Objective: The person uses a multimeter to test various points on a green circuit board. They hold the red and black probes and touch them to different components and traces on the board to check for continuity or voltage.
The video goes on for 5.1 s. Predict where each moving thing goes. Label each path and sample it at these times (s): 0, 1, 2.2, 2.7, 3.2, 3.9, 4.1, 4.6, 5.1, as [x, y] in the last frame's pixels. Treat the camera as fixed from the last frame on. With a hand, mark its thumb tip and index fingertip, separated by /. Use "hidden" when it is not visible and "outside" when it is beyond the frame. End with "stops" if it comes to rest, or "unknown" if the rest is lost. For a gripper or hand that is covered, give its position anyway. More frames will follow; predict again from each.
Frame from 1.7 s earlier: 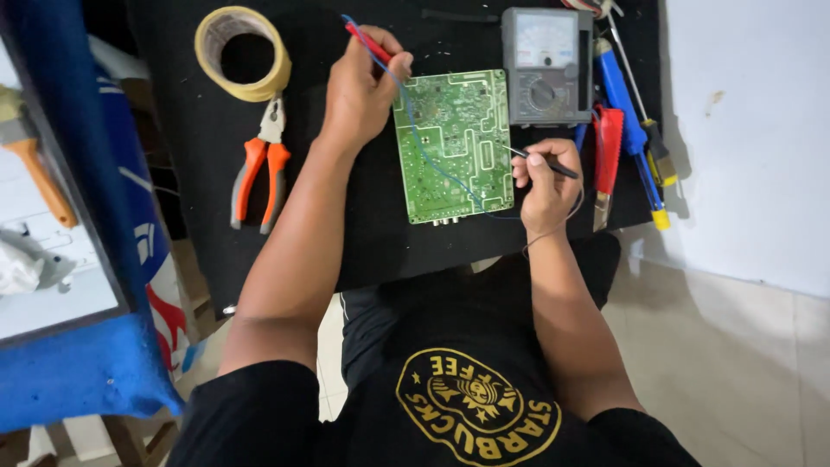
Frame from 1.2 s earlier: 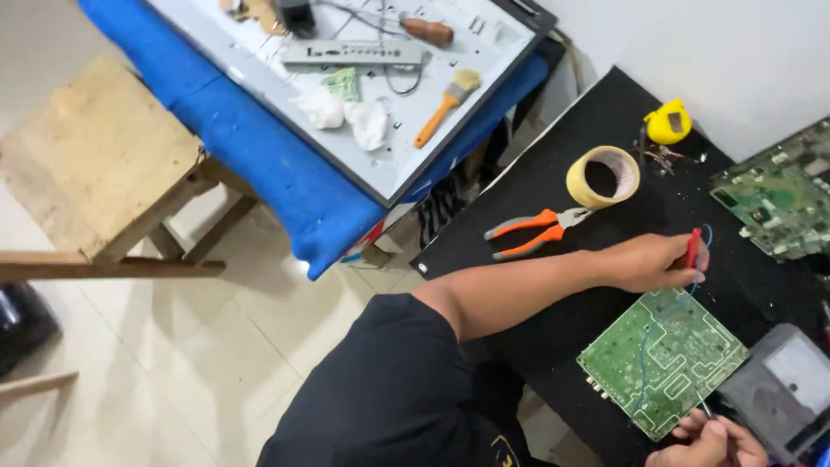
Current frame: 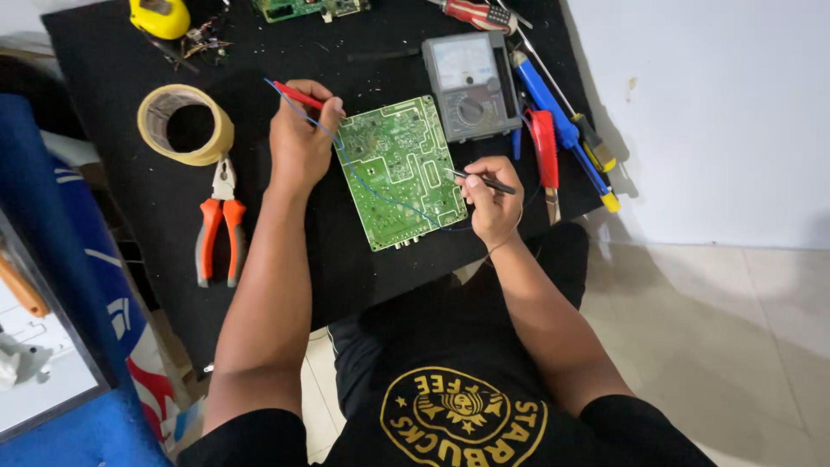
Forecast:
red multimeter probe: [302, 97] [285, 93] [286, 93] [320, 109] [347, 119] [340, 109] stops
black multimeter probe: [486, 182] [479, 171] [477, 172] [479, 172] [477, 172] [475, 172] [474, 170] [467, 158] [452, 152]
left hand: [336, 103]/[326, 99] [318, 93]/[309, 82] [318, 94]/[309, 87] [356, 107]/[343, 99] [374, 118]/[367, 111] [356, 108]/[354, 102] stops
right hand: [472, 175]/[470, 172] [464, 164]/[461, 161] [462, 164]/[458, 163] [463, 165]/[461, 162] [459, 165]/[458, 162] [458, 164]/[456, 163] [456, 164]/[456, 161] [460, 158]/[456, 145] [441, 154]/[437, 140]

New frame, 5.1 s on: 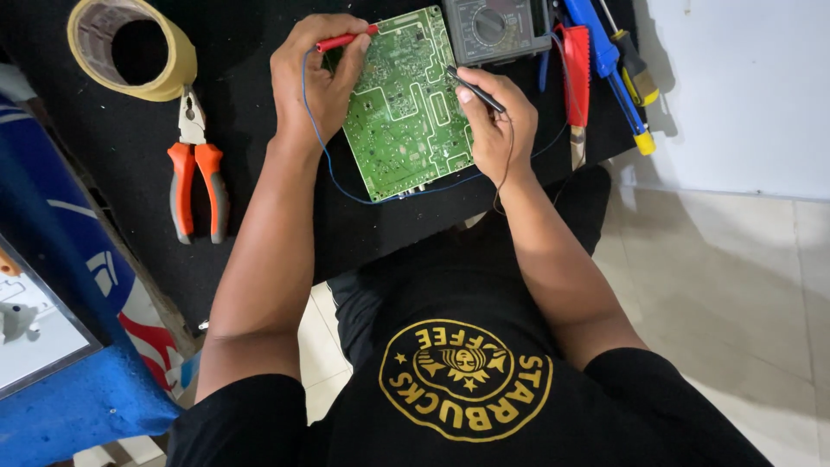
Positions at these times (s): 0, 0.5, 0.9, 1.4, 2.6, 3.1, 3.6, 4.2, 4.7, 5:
red multimeter probe: [345, 40] [345, 39] [346, 40] [346, 41] [308, 58] [294, 60] stops
black multimeter probe: [476, 91] [477, 91] [479, 91] [477, 97] [475, 97] [476, 97] [477, 97] [478, 97] [477, 152] [453, 216]
left hand: [365, 35]/[365, 30] [366, 35]/[366, 29] [366, 35]/[366, 32] [366, 39]/[366, 33] [327, 66]/[327, 62] [312, 69]/[313, 61] [313, 72]/[313, 63] [315, 70]/[323, 72] unknown
right hand: [463, 93]/[458, 75] [465, 92]/[459, 75] [465, 92]/[462, 74] [463, 97]/[457, 82] [464, 97]/[459, 84] [466, 98]/[459, 84] [465, 98]/[459, 84] [465, 96]/[459, 84] [463, 147]/[452, 131] [440, 225]/[434, 214]

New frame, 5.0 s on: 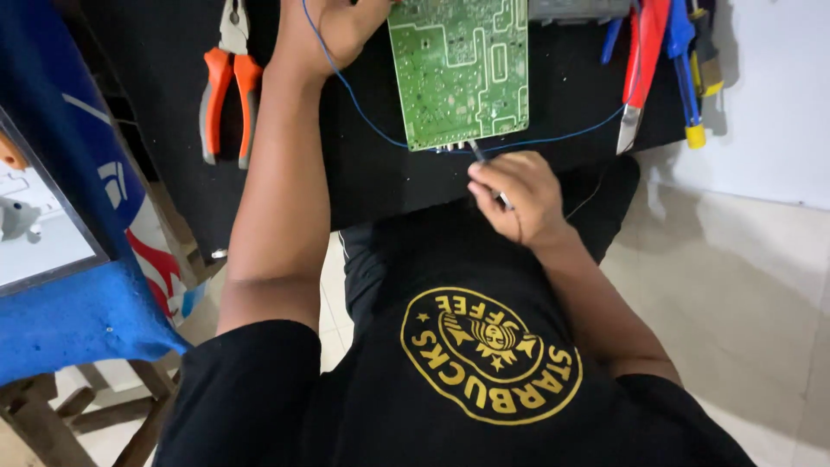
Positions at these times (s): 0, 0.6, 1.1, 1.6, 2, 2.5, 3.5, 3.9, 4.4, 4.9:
red multimeter probe: outside outside outside outside outside outside [394, 27] stops
black multimeter probe: [490, 175] [490, 163] [469, 175] [538, 107] [522, 90] stops
right hand: [474, 183]/[471, 170] [475, 158]/[472, 148] [458, 179]/[452, 167] [529, 101]/[521, 80] [507, 78]/[503, 71] stops

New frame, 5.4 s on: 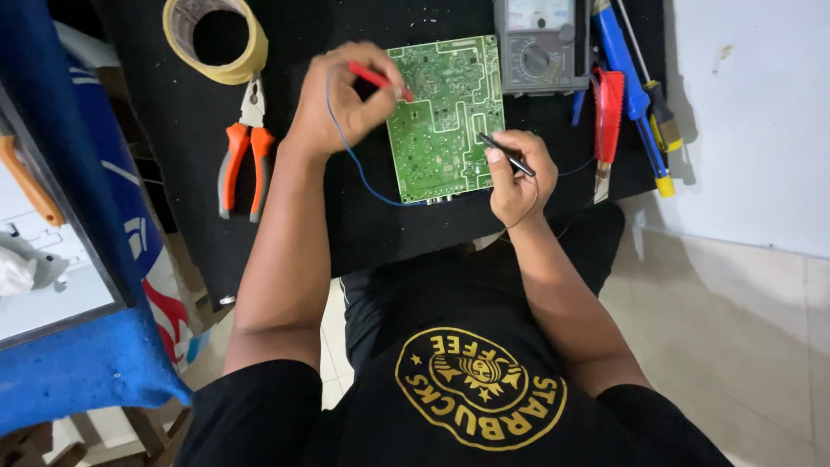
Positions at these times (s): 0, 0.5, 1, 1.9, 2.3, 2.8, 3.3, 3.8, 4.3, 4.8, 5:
red multimeter probe: [379, 80] [360, 57] [344, 40] [346, 47] [347, 47] [350, 47] [351, 47] [360, 61] [365, 60] [391, 56] [400, 55]
left hand: [399, 85]/[397, 91] [384, 64]/[376, 63] [368, 37]/[360, 40] [371, 42]/[328, 89] [371, 42]/[359, 66] [373, 46]/[337, 84] [374, 47]/[336, 88] [379, 72]/[377, 74] [385, 73]/[388, 78] [394, 52]/[395, 48] [387, 49]/[389, 49]
right hand: [497, 151]/[499, 139] [493, 150]/[493, 143] [493, 148]/[492, 140] [495, 148]/[495, 137] [491, 140]/[489, 130] stops

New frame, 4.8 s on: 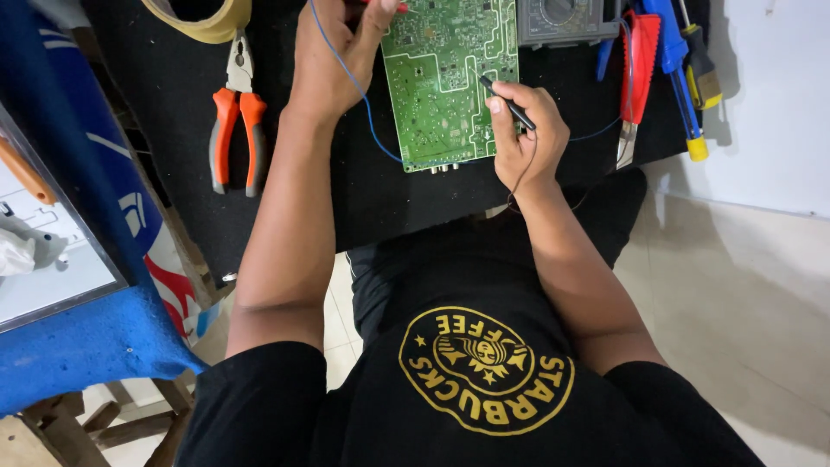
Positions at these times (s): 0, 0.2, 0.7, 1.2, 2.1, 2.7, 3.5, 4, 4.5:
black multimeter probe: [510, 105] [510, 106] [510, 103] [510, 105] [511, 115] [519, 125] [514, 128] [516, 130] [523, 132]
left hand: outside outside [414, 8]/[403, 15] [418, 8]/[416, 12] [399, 16]/[400, 27] stops
right hand: [497, 101]/[496, 87] [497, 101]/[496, 88] [497, 99]/[496, 88] [496, 98]/[495, 87] [497, 106]/[493, 101] [504, 116]/[498, 112] [499, 118]/[493, 115] [500, 123]/[493, 122] [508, 123]/[501, 123]

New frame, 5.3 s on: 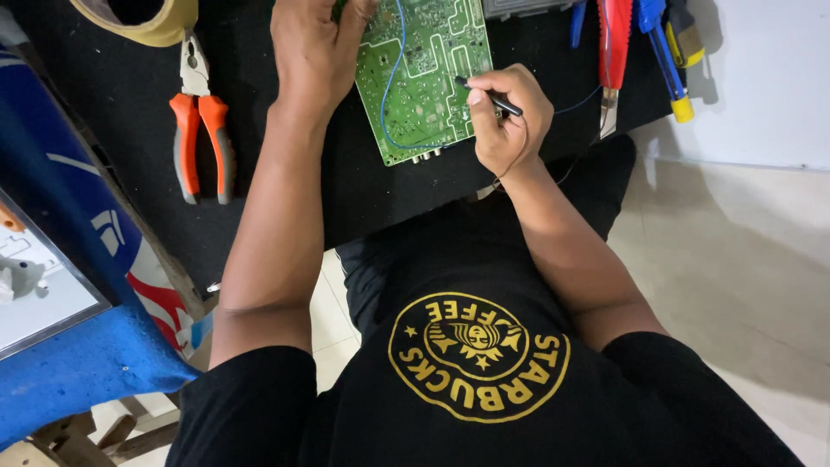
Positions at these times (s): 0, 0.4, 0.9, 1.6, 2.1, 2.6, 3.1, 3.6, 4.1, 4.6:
black multimeter probe: [493, 99] [494, 96] [492, 98] [491, 99] [492, 99] [491, 98] [493, 100] [492, 97] [492, 99] [512, 91]
left hand: outside/[354, 9] outside/[359, 4] outside/[358, 8] outside outside/[347, 2] outside/[350, 7] outside outside outside outside/[353, 2]
right hand: [477, 87]/[471, 86] [477, 87]/[471, 86] [476, 87]/[469, 86] [476, 91]/[471, 86] [475, 89]/[471, 86] [476, 87]/[471, 87] [479, 87]/[471, 87] [479, 87]/[470, 86] [478, 89]/[471, 88] [495, 79]/[492, 73]

